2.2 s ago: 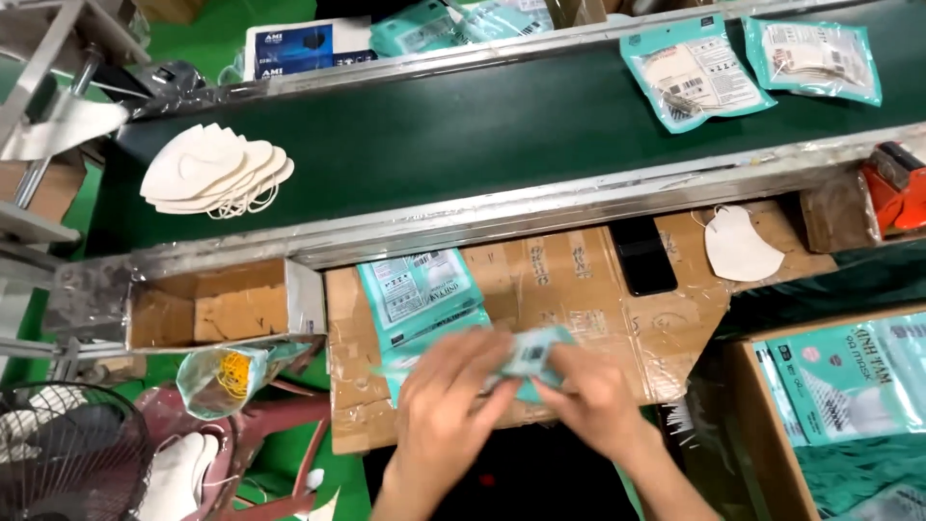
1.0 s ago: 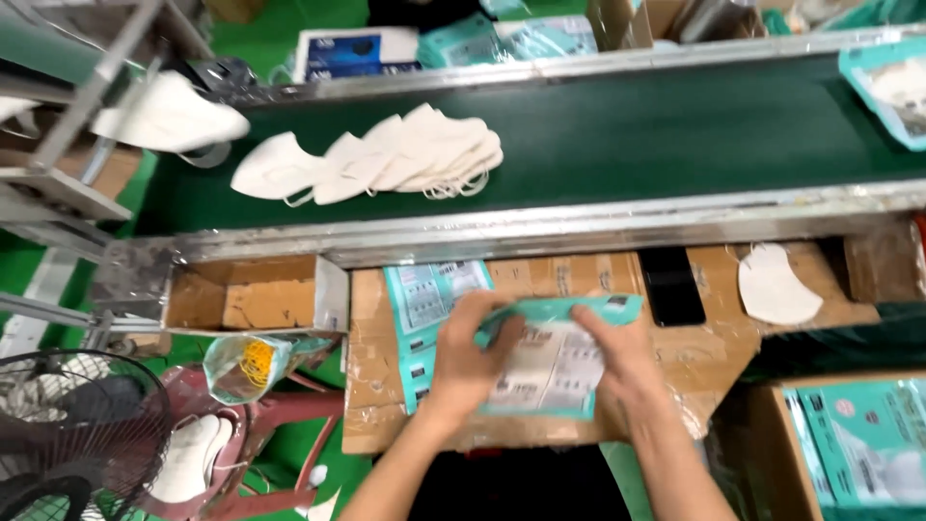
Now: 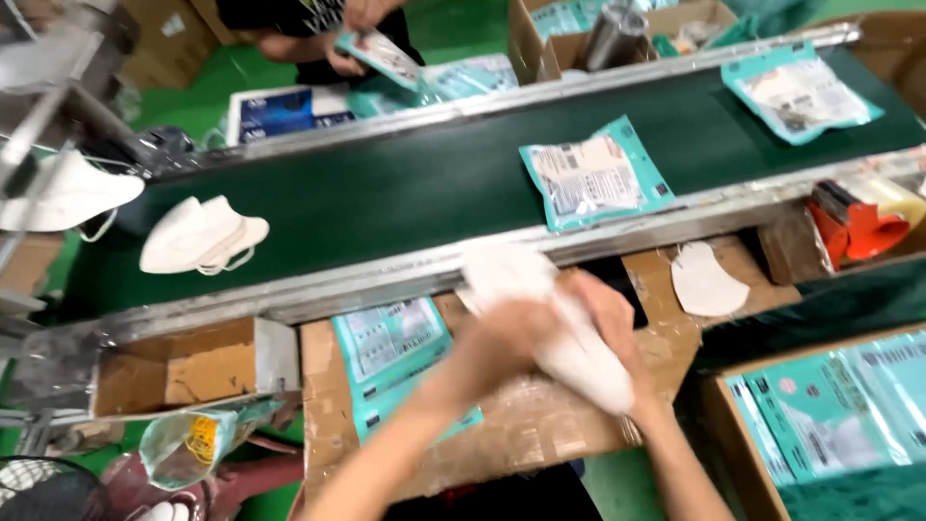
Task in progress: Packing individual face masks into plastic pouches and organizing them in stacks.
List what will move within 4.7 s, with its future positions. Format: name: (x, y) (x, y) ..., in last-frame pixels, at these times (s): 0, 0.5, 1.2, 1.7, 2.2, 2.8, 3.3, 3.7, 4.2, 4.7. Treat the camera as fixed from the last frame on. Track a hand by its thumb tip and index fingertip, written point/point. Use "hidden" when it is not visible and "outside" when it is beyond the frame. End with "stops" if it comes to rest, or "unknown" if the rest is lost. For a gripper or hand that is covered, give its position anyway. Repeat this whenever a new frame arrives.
teal plastic mask pouch: hidden hidden (405, 333) (393, 330) (444, 334) (392, 320) (489, 356) (507, 406) (507, 441) (492, 446)
stack of white masks: (547, 321) (578, 364) (580, 363) (465, 364) (477, 410) (471, 367) (495, 361) hidden hidden hidden
left hand: (529, 327)/(547, 310) (581, 408)/(529, 312) (540, 399)/(523, 352) (421, 359)/(424, 348) (456, 389)/(449, 377) (449, 381)/(435, 366) (533, 475)/(535, 454) (457, 417)/(458, 395) (461, 416)/(457, 411) (457, 436)/(458, 430)
right hand: (566, 346)/(578, 295) (576, 390)/(609, 322) (608, 369)/(607, 351) (497, 340)/(491, 326) (487, 374)/(496, 354) (516, 383)/(508, 366) (547, 378)/(547, 360) (556, 384)/(568, 351) (548, 381)/(548, 375) (533, 423)/(541, 415)

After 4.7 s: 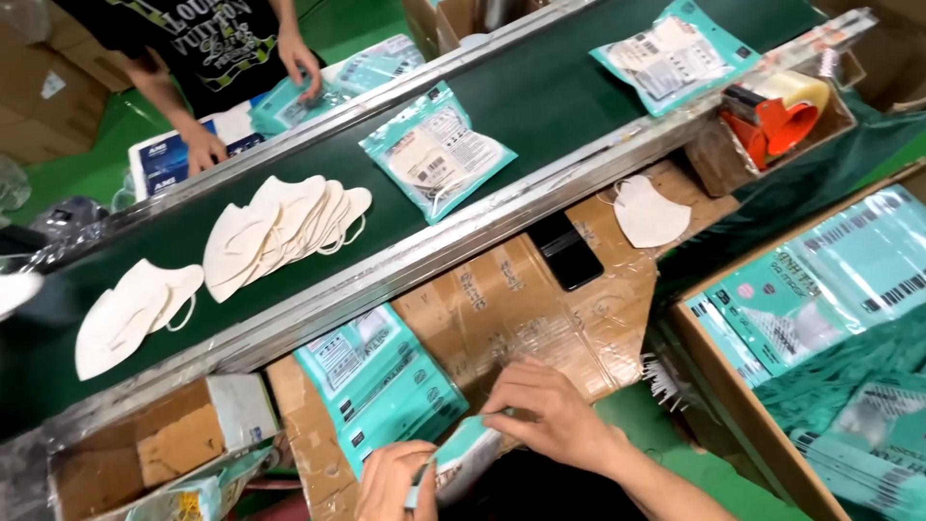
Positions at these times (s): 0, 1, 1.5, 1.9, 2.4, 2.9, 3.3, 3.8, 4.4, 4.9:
teal plastic mask pouch: (460, 456) (450, 470) (539, 138) (660, 76) stops
teal plastic mask pouch: hidden hidden hidden hidden hidden (350, 366) (350, 366) (326, 398) (411, 318) (405, 367)
stack of white masks: (282, 232) (282, 232) (278, 230) (364, 243) (525, 346) (538, 346) (502, 333) (406, 393) (468, 384) (454, 365)
left hand: (428, 455)/(425, 451) (437, 448)/(426, 442) (335, 261)/(263, 218) (394, 269)/(396, 240) (542, 395)/(473, 317) (525, 383)/(488, 338) (383, 380)/(376, 375) (388, 389)/(376, 373) (418, 420)/(390, 403) (463, 406)/(444, 389)
right hand: (491, 423)/(495, 412) (520, 419)/(521, 413) (599, 188)/(589, 189) (533, 309)/(536, 264) (535, 373)/(538, 310) (561, 349)/(555, 327) (530, 319)/(516, 313) (416, 365)/(416, 348) (472, 358)/(471, 329) (497, 396)/(486, 385)

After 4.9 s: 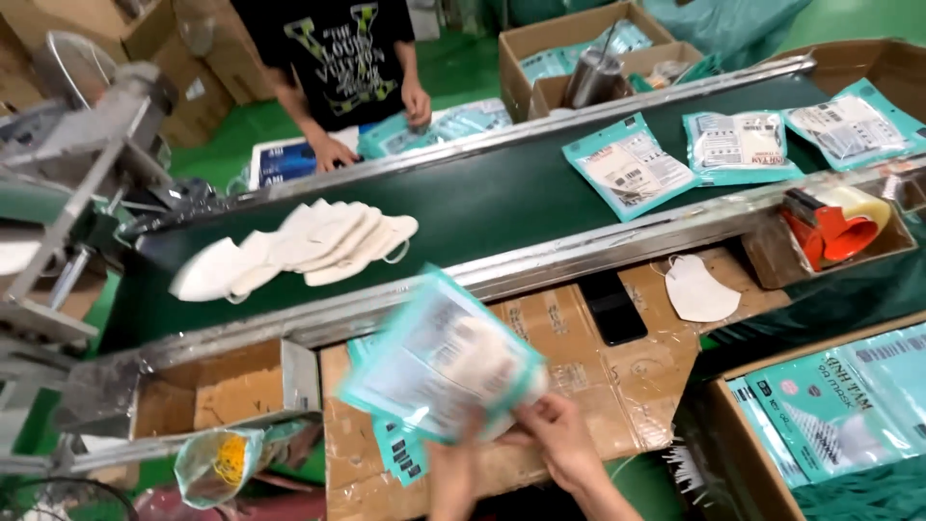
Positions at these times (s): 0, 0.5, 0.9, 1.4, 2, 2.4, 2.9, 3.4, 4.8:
teal plastic mask pouch: (441, 359) (451, 477) (481, 456) (463, 457) (446, 443) (494, 360) (674, 150) stops
stack of white masks: (340, 240) (340, 240) (340, 240) (340, 240) (340, 240) (340, 240) (374, 225) (627, 379) (577, 374)
left hand: (483, 413)/(468, 395) (473, 468)/(456, 434) (425, 448)/(428, 432) (437, 447)/(433, 443) (467, 439)/(453, 438) (416, 334)/(384, 292) (397, 250)/(397, 231) (585, 423)/(549, 319) (532, 400)/(524, 369)
right hand: (520, 406)/(510, 396) (507, 460)/(504, 434) (533, 407)/(532, 393) (504, 428)/(511, 431) (489, 437)/(491, 431) (579, 339)/(573, 332) (560, 342)/(562, 313) (610, 390)/(616, 342) (603, 385)/(602, 364)

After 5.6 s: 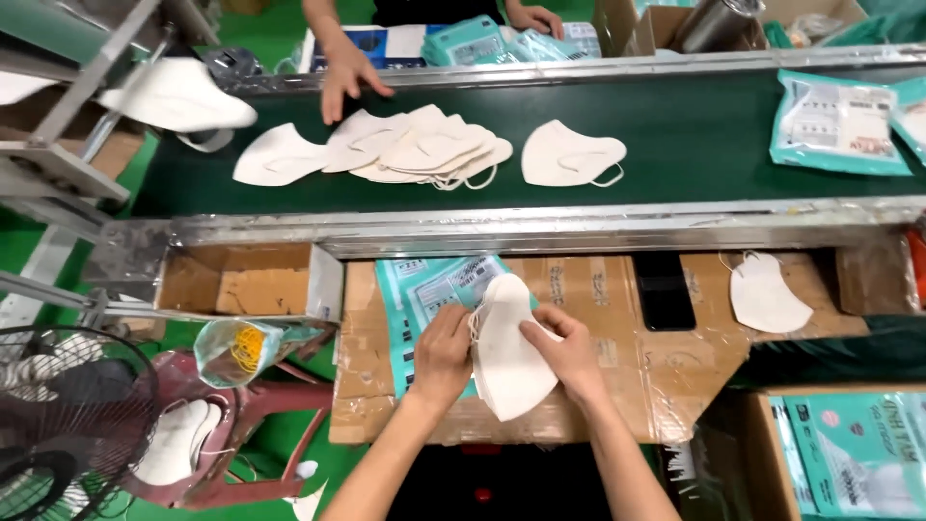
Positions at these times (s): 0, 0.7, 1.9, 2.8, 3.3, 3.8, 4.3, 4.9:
teal plastic mask pouch: (460, 297) (504, 279) (569, 376) (553, 385) (539, 410) (604, 302) (669, 194) (852, 157)
stack of white masks: (509, 350) (543, 338) hidden hidden hidden hidden hidden hidden
left hand: (475, 333)/(475, 321) (520, 343)/(494, 310) (519, 352)/(522, 337) (526, 375)/(528, 364) (512, 409)/(512, 395) unknown
right hand: (523, 326)/(523, 315) (560, 320)/(572, 307) (643, 350)/(649, 325) (572, 385)/(579, 364) (569, 409)/(580, 401) (596, 395)/(596, 386) (647, 253)/(628, 242) (461, 307)/(478, 281)

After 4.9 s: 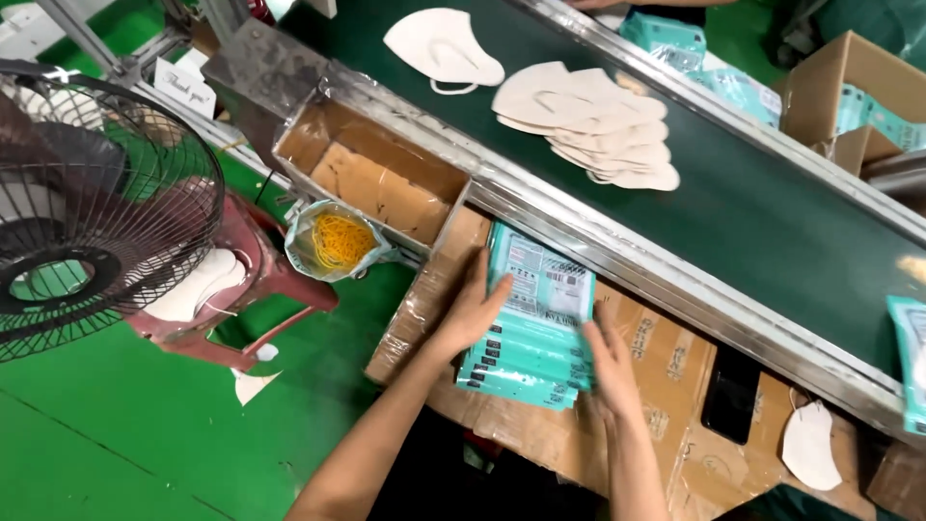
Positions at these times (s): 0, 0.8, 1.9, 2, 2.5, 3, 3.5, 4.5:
teal plastic mask pouch: hidden hidden (607, 296) (607, 296) (607, 296) (607, 296) (607, 296) (585, 298)
stack of white masks: (590, 123) (628, 144) (700, 431) (691, 428) (692, 434) (688, 435) (682, 431) (582, 365)
left hand: (510, 278)/(482, 248) (653, 247)/(668, 163) (698, 462)/(717, 371) (695, 457)/(715, 378) (685, 441)/(705, 396) (702, 450)/(711, 375) (695, 458)/(706, 373) (593, 343)/(606, 335)
right hand: (587, 323)/(599, 303) (643, 350)/(615, 330) (723, 452)/(824, 434) (715, 451)/(812, 428) (717, 451)/(814, 424) (693, 461)/(783, 424) (691, 448)/(760, 414) (652, 372)/(654, 355)

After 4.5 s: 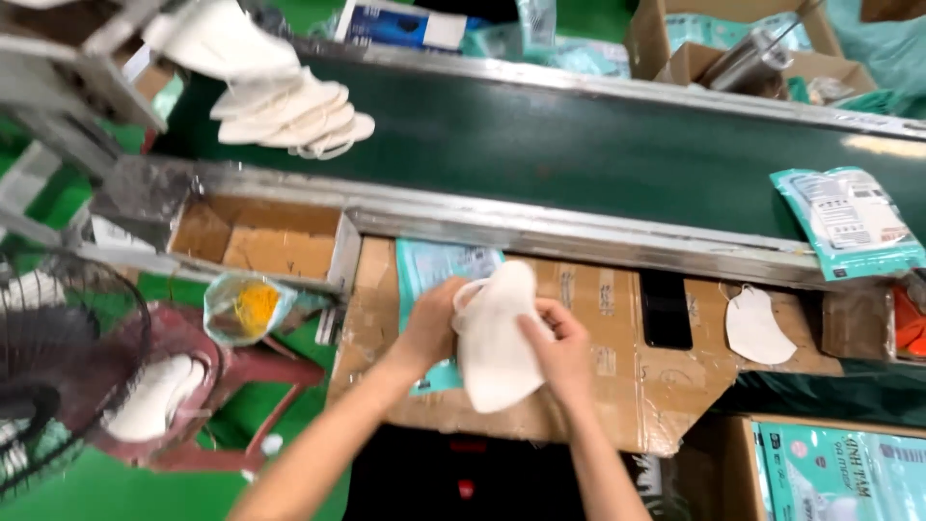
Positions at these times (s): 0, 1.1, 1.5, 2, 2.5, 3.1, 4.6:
teal plastic mask pouch: (441, 278) (472, 264) (566, 321) (608, 360) (609, 354) (825, 158) (825, 158)
stack of white masks: (499, 337) (519, 319) (539, 322) hidden hidden hidden hidden
stack of white masks: (289, 116) (289, 116) (289, 116) (289, 116) (289, 116) (430, 146) (601, 365)
left hand: (467, 314)/(473, 302) (492, 331)/(480, 310) (564, 400)/(575, 373) (522, 331)/(522, 311) (533, 336)/(533, 325) (494, 179)/(467, 101) (598, 376)/(592, 312)
right hand: (530, 317)/(532, 302) (541, 355)/(533, 340) (588, 360)/(591, 337) (632, 335)/(629, 328) (606, 343)/(606, 345) (674, 243)/(716, 211) (611, 381)/(625, 341)

